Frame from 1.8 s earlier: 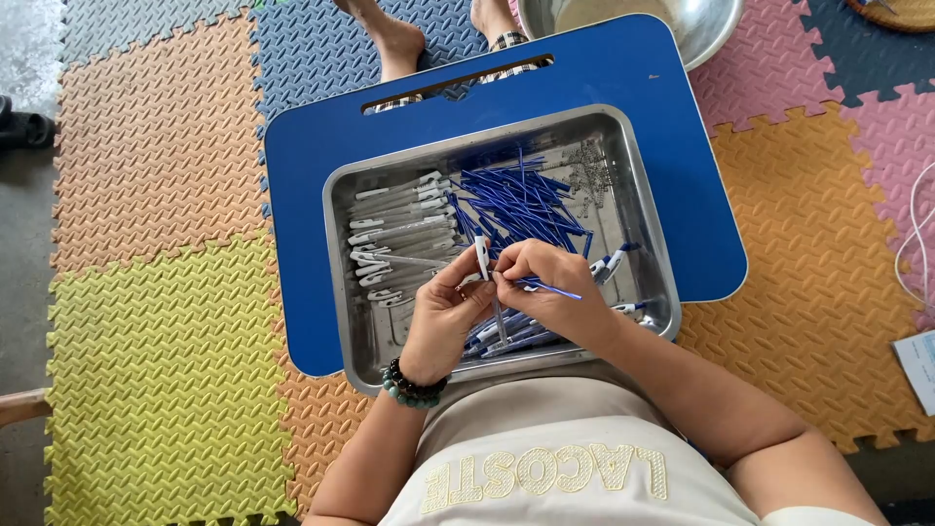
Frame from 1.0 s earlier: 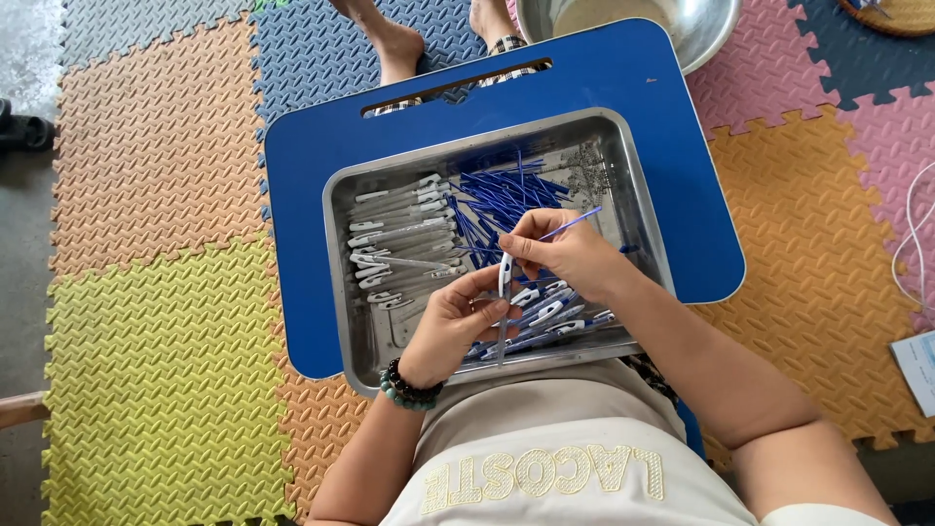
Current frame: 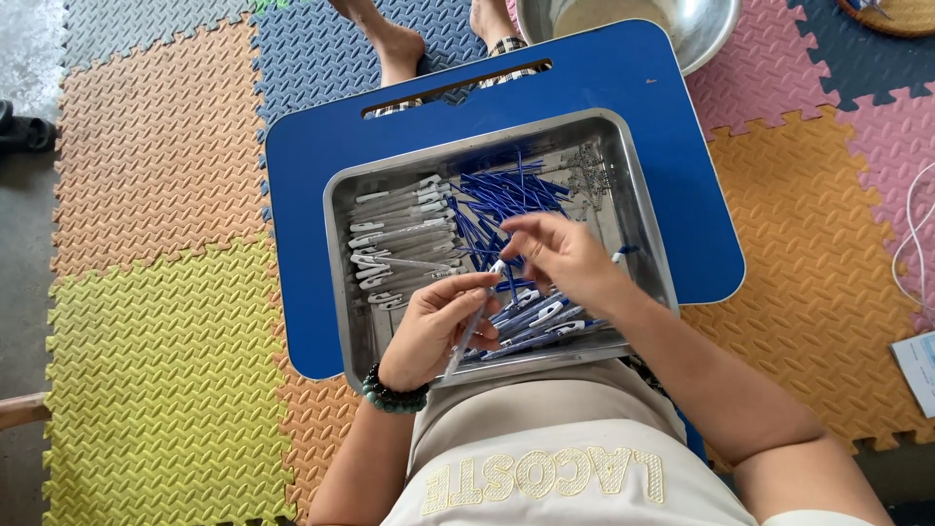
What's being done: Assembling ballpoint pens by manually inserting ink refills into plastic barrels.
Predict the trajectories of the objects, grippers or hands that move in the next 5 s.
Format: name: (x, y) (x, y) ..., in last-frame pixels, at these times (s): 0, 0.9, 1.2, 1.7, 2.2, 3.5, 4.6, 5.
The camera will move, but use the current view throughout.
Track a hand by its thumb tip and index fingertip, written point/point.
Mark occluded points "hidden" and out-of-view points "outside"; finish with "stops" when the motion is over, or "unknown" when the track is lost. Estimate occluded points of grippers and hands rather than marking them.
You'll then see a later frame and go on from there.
clear pen barrel with white clip: (473, 319) (452, 313) (455, 310) (410, 242) hidden hidden hidden hidden
thin blue ink refill: hidden (512, 260) (515, 272) (613, 161) (588, 187) (576, 210) (531, 265) (538, 283)
left hand: (479, 293)/(491, 274) (463, 287)/(479, 289) (462, 286)/(478, 290) (380, 251)/(373, 244) (408, 263)/(403, 244) (463, 301)/(480, 282) (480, 298)/(469, 250) (496, 304)/(476, 252)
right hand: (518, 230)/(504, 225) (525, 242)/(516, 250) (523, 251)/(518, 264) (610, 143)/(599, 163) (582, 177)/(573, 185) (549, 228)/(550, 221) (500, 281)/(506, 270) (497, 291)/(512, 285)

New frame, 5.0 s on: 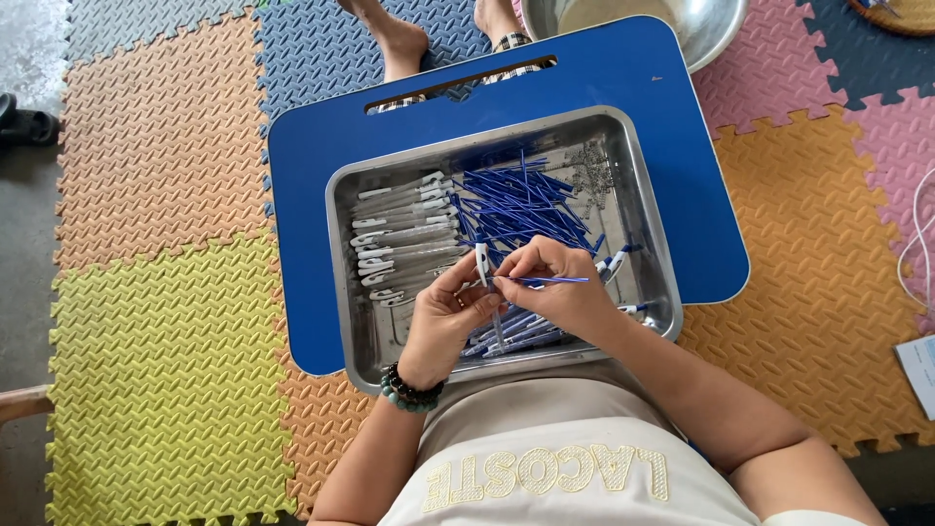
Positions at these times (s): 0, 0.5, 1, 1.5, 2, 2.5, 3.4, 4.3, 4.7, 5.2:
clear pen barrel with white clip: (489, 292) (492, 290) (503, 304) (485, 321) (484, 319) (469, 319) (426, 285) hidden hidden hidden
thin blue ink refill: (541, 279) (537, 290) (554, 234) (615, 174) hidden hidden hidden hidden hidden hidden
thin blue ink refill: hidden hidden hidden (509, 250) (486, 241) (514, 244) (610, 136) (611, 171) (549, 261) (547, 279)
short blue pen plunger: hidden hidden (499, 245) (552, 188) hidden hidden hidden hidden hidden hidden
left hand: (497, 300)/(478, 247) (502, 296)/(475, 246) (511, 310)/(498, 263) (492, 330)/(489, 281) (487, 317)/(478, 259) (470, 308)/(486, 297) (420, 284)/(416, 284) (498, 276)/(494, 254) (490, 289)/(481, 242) (500, 286)/(487, 238)
right hand: (499, 287)/(514, 281) (496, 284)/(513, 286) (507, 240)/(508, 239) (569, 154)/(556, 163) (511, 217)/(507, 204) (518, 230)/(509, 245) (592, 141)/(591, 144) (569, 196)/(574, 194) (504, 275)/(514, 266) (498, 280)/(510, 277)

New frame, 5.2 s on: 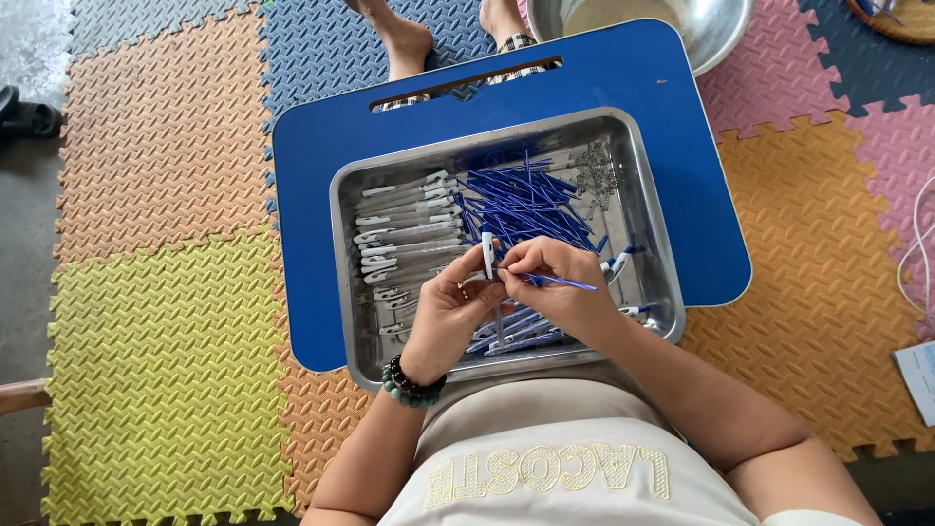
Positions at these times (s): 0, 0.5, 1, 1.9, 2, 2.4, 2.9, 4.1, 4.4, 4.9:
clear pen barrel with white clip: (494, 285) (487, 285) (505, 312) (496, 315) (500, 315) (494, 318) (470, 325) (428, 300) hidden hidden
thin blue ink refill: (551, 279) (565, 243) hidden hidden hidden hidden hidden hidden hidden hidden
thin blue ink refill: hidden hidden hidden hidden hidden hidden (510, 259) (622, 148) (624, 143) (629, 161)
left hand: (503, 285)/(491, 238) (493, 282)/(483, 241) (515, 318)/(512, 272) (503, 319)/(504, 274) (510, 319)/(509, 273) (498, 308)/(491, 268) (478, 309)/(487, 303) (428, 297)/(415, 298) (430, 289)/(414, 281) (509, 313)/(507, 298)
right hand: (502, 279)/(514, 276) (525, 250)/(529, 235) (511, 254)/(516, 260) (527, 232)/(521, 215) (519, 243)/(500, 246) (527, 240)/(498, 245) (528, 247)/(513, 228) (614, 144)/(605, 153) (614, 140)/(601, 144) (625, 154)/(611, 165)

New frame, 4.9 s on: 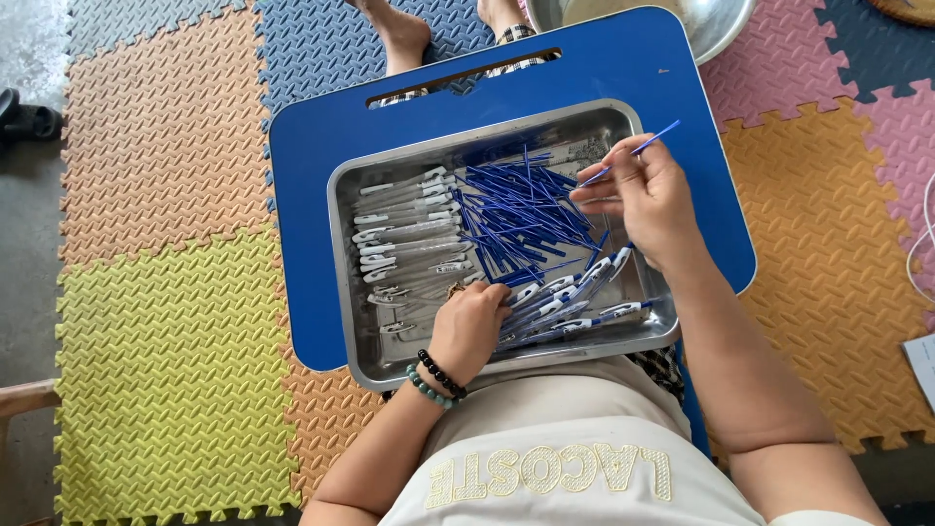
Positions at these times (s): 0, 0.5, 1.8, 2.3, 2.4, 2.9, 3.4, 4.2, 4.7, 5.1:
clear pen barrel with white clip: hidden (495, 285) (500, 296) (506, 324) (499, 332) (488, 322) (462, 335) (432, 292) hidden hidden
thin blue ink refill: (628, 155) (555, 258) (535, 220) hidden hidden hidden hidden hidden hidden hidden
thin blue ink refill: hidden hidden hidden hidden hidden hidden (514, 258) (624, 131) (622, 149) (633, 157)
short blue pen plunger: hidden hidden hidden (532, 258) (546, 226) hidden hidden hidden hidden hidden
left hand: (510, 310)/(508, 296) (487, 284)/(492, 250) (495, 290)/(498, 258) (505, 322)/(516, 291) (495, 329)/(509, 301) (485, 299)/(497, 275) (469, 299)/(483, 293) (409, 290)/(397, 295) (448, 315)/(442, 290) (478, 298)/(478, 271)
right hand: (624, 148)/(611, 160) (510, 269)/(520, 260) (538, 261)/(533, 214) (534, 225)/(533, 231) (560, 193)/(551, 196) (521, 242)/(496, 250) (540, 226)/(520, 231) (599, 146)/(579, 150) (602, 159)/(602, 151) (602, 152)/(614, 158)

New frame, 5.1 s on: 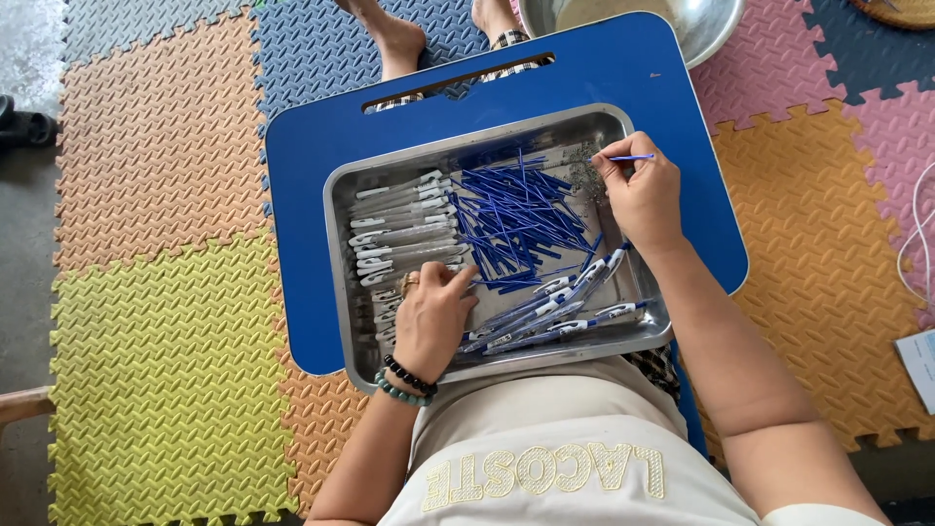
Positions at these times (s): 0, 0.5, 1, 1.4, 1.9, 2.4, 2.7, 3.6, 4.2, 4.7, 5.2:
clear pen barrel with white clip: hidden hidden hidden (496, 284) (487, 272) (498, 283) (498, 284) (506, 301) (502, 303) (499, 312) (476, 298)
thin blue ink refill: (625, 158) (634, 140) (621, 146) (636, 139) (568, 241) (548, 275) (546, 278) hidden hidden hidden hidden
thin blue ink refill: hidden hidden hidden hidden hidden hidden hidden hidden (514, 241) (541, 233) (540, 235)
left hand: (474, 300)/(473, 272) (515, 309)/(513, 302) (526, 335)/(520, 320) (494, 273)/(497, 245) (489, 269)/(486, 231) (505, 281)/(496, 242) (504, 284)/(494, 246) (516, 299)/(514, 265) (508, 296)/(509, 270) (508, 301)/(508, 267) (484, 280)/(492, 263)
right hand: (595, 154)/(606, 160) (605, 141)/(609, 148) (602, 146)/(595, 155) (611, 145)/(606, 146) (521, 248)/(535, 241) (505, 279)/(511, 273) (504, 279)/(511, 276) (517, 241)/(522, 250) (538, 209)/(536, 199) (561, 191)/(541, 206) (544, 215)/(536, 233)

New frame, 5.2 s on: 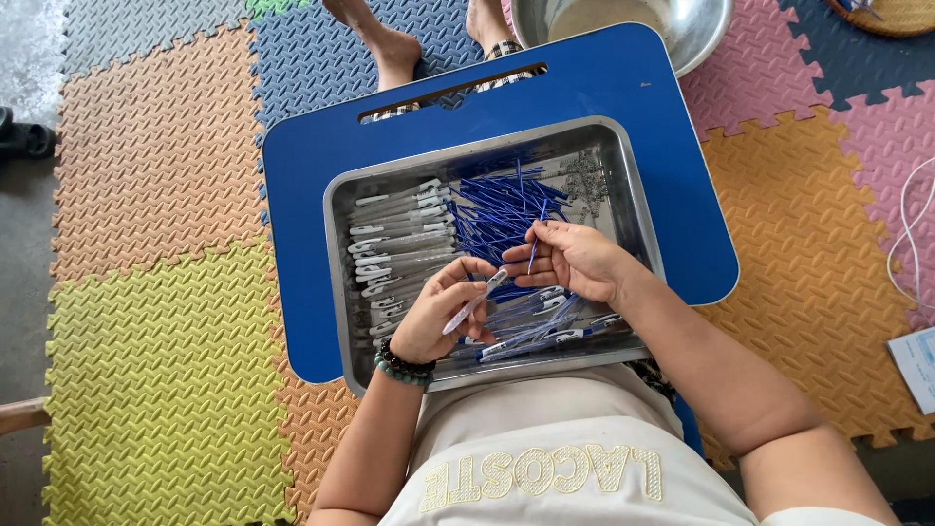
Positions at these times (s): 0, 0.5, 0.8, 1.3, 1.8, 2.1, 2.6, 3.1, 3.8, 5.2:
clear pen barrel with white clip: (473, 302) (457, 310) (409, 283) hidden hidden hidden hidden hidden hidden hidden
clear pen barrel with white clip: hidden hidden hidden hidden hidden (515, 290) (498, 273) (500, 274) (491, 271) (506, 306)
thin blue ink refill: (536, 240) (527, 255) (596, 178) (568, 192) (559, 207) (589, 204) (550, 256) (548, 262) (556, 231) hidden
left hand: (480, 284)/(488, 267) (464, 294)/(476, 274) (399, 296)/(404, 281) (476, 306)/(476, 299) (527, 308)/(527, 294) (516, 302)/(520, 284) (503, 270)/(493, 238) (505, 272)/(492, 242) (498, 269)/(487, 239) (512, 302)/(508, 247)
right hand: (540, 219)/(532, 238) (526, 234)/(516, 251) (593, 173)/(577, 185) (562, 190)/(550, 202) (534, 225)/(535, 215) (548, 205)/(554, 202) (512, 266)/(521, 258) (508, 268)/(517, 265) (517, 245)/(529, 212) (527, 219)/(526, 246)

